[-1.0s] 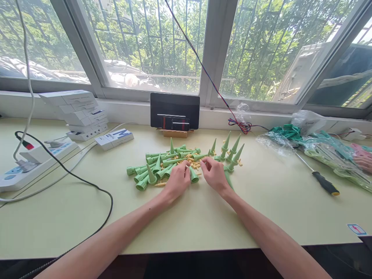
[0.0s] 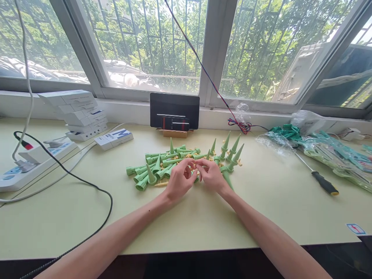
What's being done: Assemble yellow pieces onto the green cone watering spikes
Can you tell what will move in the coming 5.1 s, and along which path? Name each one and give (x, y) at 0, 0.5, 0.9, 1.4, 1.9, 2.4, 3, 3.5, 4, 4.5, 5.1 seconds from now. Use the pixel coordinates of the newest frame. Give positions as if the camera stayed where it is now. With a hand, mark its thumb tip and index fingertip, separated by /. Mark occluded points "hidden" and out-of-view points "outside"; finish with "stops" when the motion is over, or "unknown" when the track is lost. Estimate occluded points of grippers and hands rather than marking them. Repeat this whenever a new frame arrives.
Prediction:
small yellow valve piece: (195, 164) (195, 165) (192, 165) (191, 164) (191, 164) (192, 165) (194, 163) (195, 164) (196, 164) (201, 158) (200, 158)
left hand: (196, 171)/(197, 165) (195, 168)/(197, 164) (193, 165)/(196, 164) (193, 164)/(195, 164) (194, 165)/(195, 165) (195, 166)/(196, 166) (196, 167)/(197, 170) (195, 167)/(198, 168) (196, 167)/(197, 169) (195, 164)/(194, 167) (198, 173)/(196, 174)
right hand: (197, 165)/(192, 165) (195, 168)/(190, 171) (194, 168)/(189, 168) (194, 165)/(193, 168) (193, 166)/(192, 167) (192, 167)/(193, 170) (195, 163)/(196, 172) (195, 162)/(197, 172) (196, 162)/(197, 172) (203, 157)/(201, 163) (201, 158)/(201, 160)

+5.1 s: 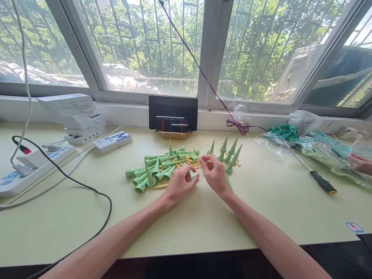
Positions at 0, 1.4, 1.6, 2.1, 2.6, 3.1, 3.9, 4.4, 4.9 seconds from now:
green cone watering spike: (192, 176) (192, 177) (192, 177) (192, 177) (190, 168) (187, 163) stops
left hand: (197, 175)/(196, 176) (197, 178)/(196, 176) (198, 179)/(196, 176) (198, 179)/(197, 175) (195, 171)/(195, 164) (192, 166)/(193, 157) stops

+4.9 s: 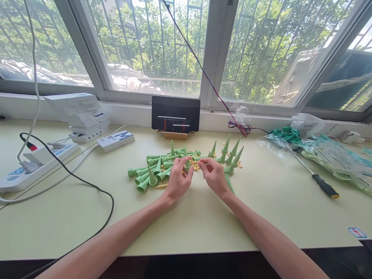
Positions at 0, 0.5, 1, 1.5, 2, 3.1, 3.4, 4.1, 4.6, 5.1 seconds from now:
left hand: (193, 167)/(194, 159) (194, 168)/(195, 159) (195, 169)/(197, 161) (196, 170)/(197, 162) (197, 171)/(198, 163) (197, 172)/(200, 164) (198, 173)/(200, 163) (196, 169)/(196, 160) stops
right hand: (199, 162)/(198, 164) (198, 163)/(197, 165) (199, 163)/(197, 164) (197, 164)/(196, 165) (198, 164)/(197, 170) (199, 160)/(204, 177) (200, 160)/(208, 177) (197, 165)/(197, 168) (198, 163)/(200, 171) (198, 166)/(197, 168)

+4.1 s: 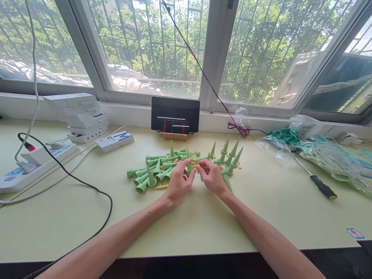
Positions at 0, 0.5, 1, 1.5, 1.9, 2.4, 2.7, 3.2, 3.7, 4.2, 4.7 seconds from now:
right hand: (197, 166)/(197, 168) (197, 164)/(199, 172) (197, 167)/(196, 169) (197, 166)/(196, 167) (196, 167)/(195, 170) (197, 164)/(201, 175) (197, 163)/(201, 175) (197, 164)/(199, 173) (198, 162)/(201, 176) (198, 163)/(199, 173) (198, 165)/(198, 170)

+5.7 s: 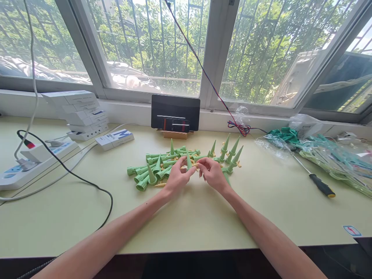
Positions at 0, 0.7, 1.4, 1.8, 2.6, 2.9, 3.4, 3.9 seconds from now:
left hand: (197, 166)/(191, 157) (200, 170)/(200, 165) (199, 167)/(197, 168) (200, 168)/(199, 169) (196, 166)/(194, 168) (197, 167)/(195, 168) (199, 168)/(197, 168) (200, 171)/(199, 171)
right hand: (197, 163)/(197, 166) (198, 160)/(207, 176) (197, 163)/(200, 172) (198, 162)/(204, 175) (196, 165)/(198, 171) (197, 164)/(200, 172) (197, 163)/(202, 174) (197, 164)/(205, 174)

